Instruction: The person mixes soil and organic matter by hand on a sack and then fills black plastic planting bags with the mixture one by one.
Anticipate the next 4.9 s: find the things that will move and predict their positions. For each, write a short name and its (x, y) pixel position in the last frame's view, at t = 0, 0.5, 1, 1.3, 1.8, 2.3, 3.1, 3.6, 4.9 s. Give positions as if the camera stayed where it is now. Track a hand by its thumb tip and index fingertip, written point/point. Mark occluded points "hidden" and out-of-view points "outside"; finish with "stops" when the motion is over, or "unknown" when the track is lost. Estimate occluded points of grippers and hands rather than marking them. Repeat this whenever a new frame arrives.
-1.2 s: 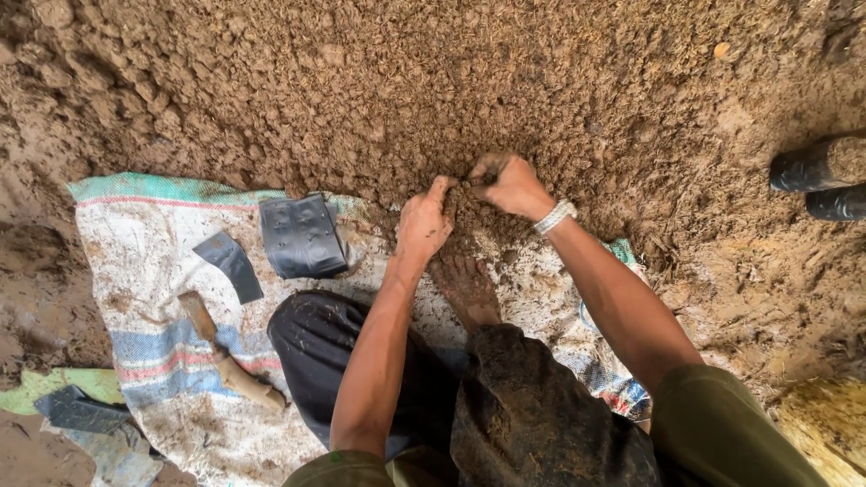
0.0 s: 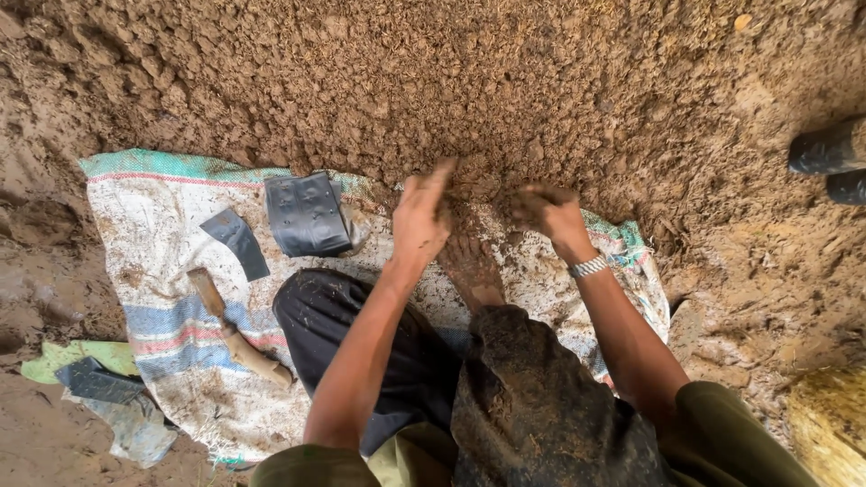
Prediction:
black planting bag filled with soil: hidden (470, 180) (473, 207) (490, 193) (494, 185) (514, 173) (499, 178) (499, 178) (492, 198)
left hand: (440, 205)/(458, 158) (490, 204)/(448, 165) (492, 234)/(445, 182) (510, 214)/(476, 166) (493, 208)/(474, 167) (515, 208)/(533, 177) (510, 236)/(458, 155) (519, 204)/(496, 157) (507, 217)/(491, 173)
right hand: (522, 194)/(515, 195) (556, 193)/(493, 223) (560, 72)/(509, 83) (562, 81)/(535, 88) (512, 157)/(506, 143) (539, 136)/(540, 133) (524, 98)/(516, 103) (546, 154)/(533, 147) (533, 187)/(528, 169)

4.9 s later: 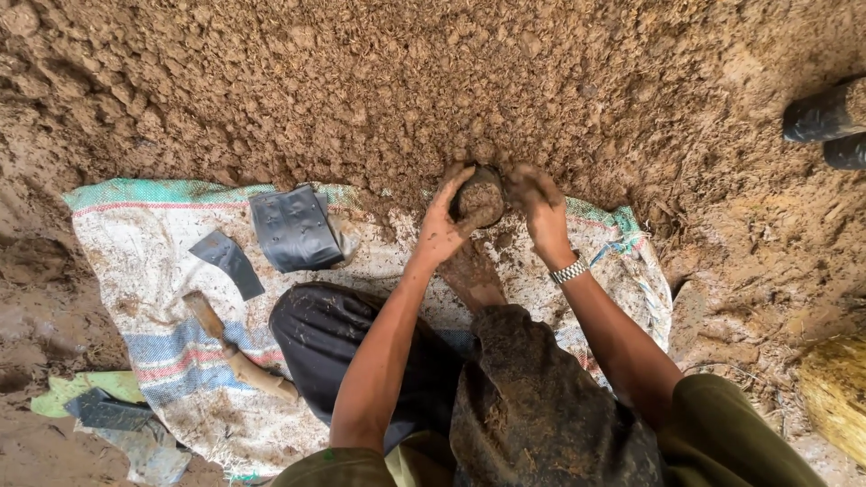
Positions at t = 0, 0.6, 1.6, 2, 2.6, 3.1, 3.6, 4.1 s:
black planting bag filled with soil: (479, 199) (523, 200) hidden hidden hidden hidden hidden hidden
flat black plastic planting bag: hidden hidden hidden (321, 208) (310, 215) (382, 190) (410, 180) (424, 150)
left hand: (495, 217)/(475, 174) (512, 197)/(510, 167) (422, 182)/(393, 171) (338, 198)/(324, 196) (319, 213)/(319, 222) (359, 185)/(365, 188) (386, 182)/(376, 165) (371, 162)/(375, 170)
right hand: (519, 185)/(513, 165) (495, 213)/(541, 178) (620, 190)/(632, 179) (455, 247)/(451, 238) (446, 249)/(443, 239) (420, 194)/(401, 191) (442, 178)/(444, 172) (458, 152)/(448, 163)

